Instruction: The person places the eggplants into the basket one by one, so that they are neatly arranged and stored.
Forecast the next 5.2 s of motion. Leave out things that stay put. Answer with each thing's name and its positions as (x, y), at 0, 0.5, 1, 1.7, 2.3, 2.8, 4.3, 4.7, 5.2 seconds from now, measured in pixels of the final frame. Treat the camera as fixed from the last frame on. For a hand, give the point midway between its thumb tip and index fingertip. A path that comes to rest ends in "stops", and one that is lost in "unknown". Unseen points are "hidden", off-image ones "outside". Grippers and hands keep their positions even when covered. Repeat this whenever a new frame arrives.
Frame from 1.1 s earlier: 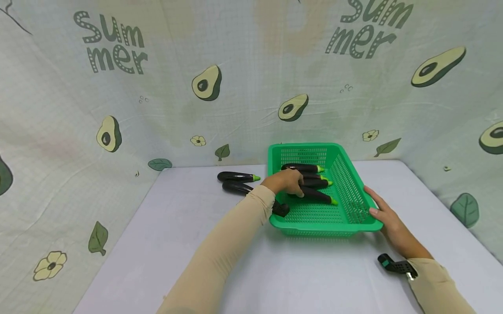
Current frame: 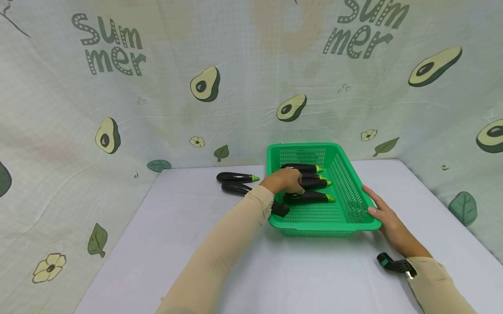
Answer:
left hand: (305, 190) (292, 172) (255, 180) (237, 182) (235, 187) stops

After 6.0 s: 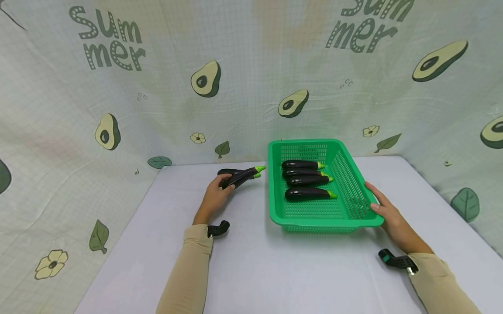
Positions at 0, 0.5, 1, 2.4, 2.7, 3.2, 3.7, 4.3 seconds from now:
dark purple eggplant: (241, 177) (241, 172) (242, 170) (259, 166) (270, 167) (283, 167) (292, 167) (308, 168)
left hand: (233, 182) (235, 179) (236, 177) (250, 173) (261, 171) (273, 166) (282, 169) (298, 172)

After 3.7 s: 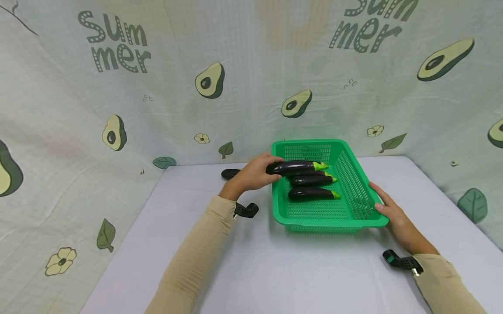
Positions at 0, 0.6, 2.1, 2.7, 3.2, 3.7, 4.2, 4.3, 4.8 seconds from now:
dark purple eggplant: (296, 167) (311, 169) (320, 182) (319, 187) (317, 189) (314, 193) (314, 205) (312, 208) (315, 214)
left hand: (286, 170) (301, 172) (312, 186) (311, 189) (311, 192) (309, 195) (309, 197) (309, 197) (313, 187)

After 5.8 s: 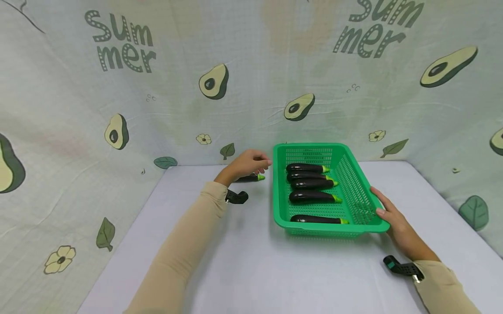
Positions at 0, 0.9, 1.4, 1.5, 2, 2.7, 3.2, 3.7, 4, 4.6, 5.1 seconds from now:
dark purple eggplant: (244, 178) (244, 178) (244, 178) (244, 178) (246, 175) (245, 174) (245, 170) (250, 167) (251, 167) (253, 167) (255, 168)
left hand: (273, 165) (244, 162) (238, 165) (239, 167) (241, 172) (238, 175) (240, 172) (244, 168) (246, 170) stops

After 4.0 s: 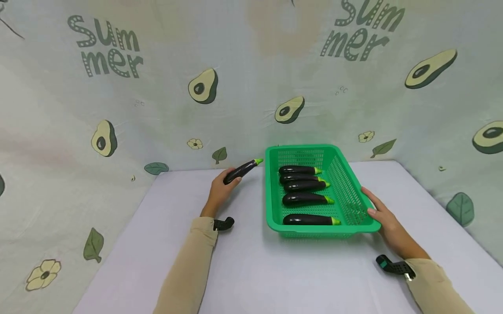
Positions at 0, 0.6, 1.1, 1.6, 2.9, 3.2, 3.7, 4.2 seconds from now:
dark purple eggplant: (241, 171) (243, 171) (246, 172) (248, 171) (261, 169) (263, 170) (272, 172) (285, 170)
left hand: (238, 174) (239, 172) (240, 171) (240, 171) (254, 173) (257, 174) (266, 176) (278, 174)

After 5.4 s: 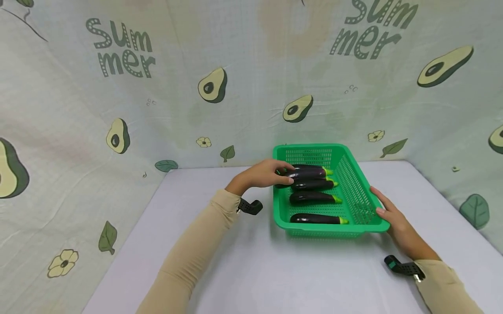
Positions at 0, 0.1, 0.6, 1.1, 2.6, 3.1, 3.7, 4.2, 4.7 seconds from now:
dark purple eggplant: (303, 175) (305, 177) (314, 183) (316, 184) (314, 211) stops
left hand: (297, 176) (299, 177) (306, 181) (309, 185) (303, 177) (283, 181) (260, 188) (253, 195) (248, 201)

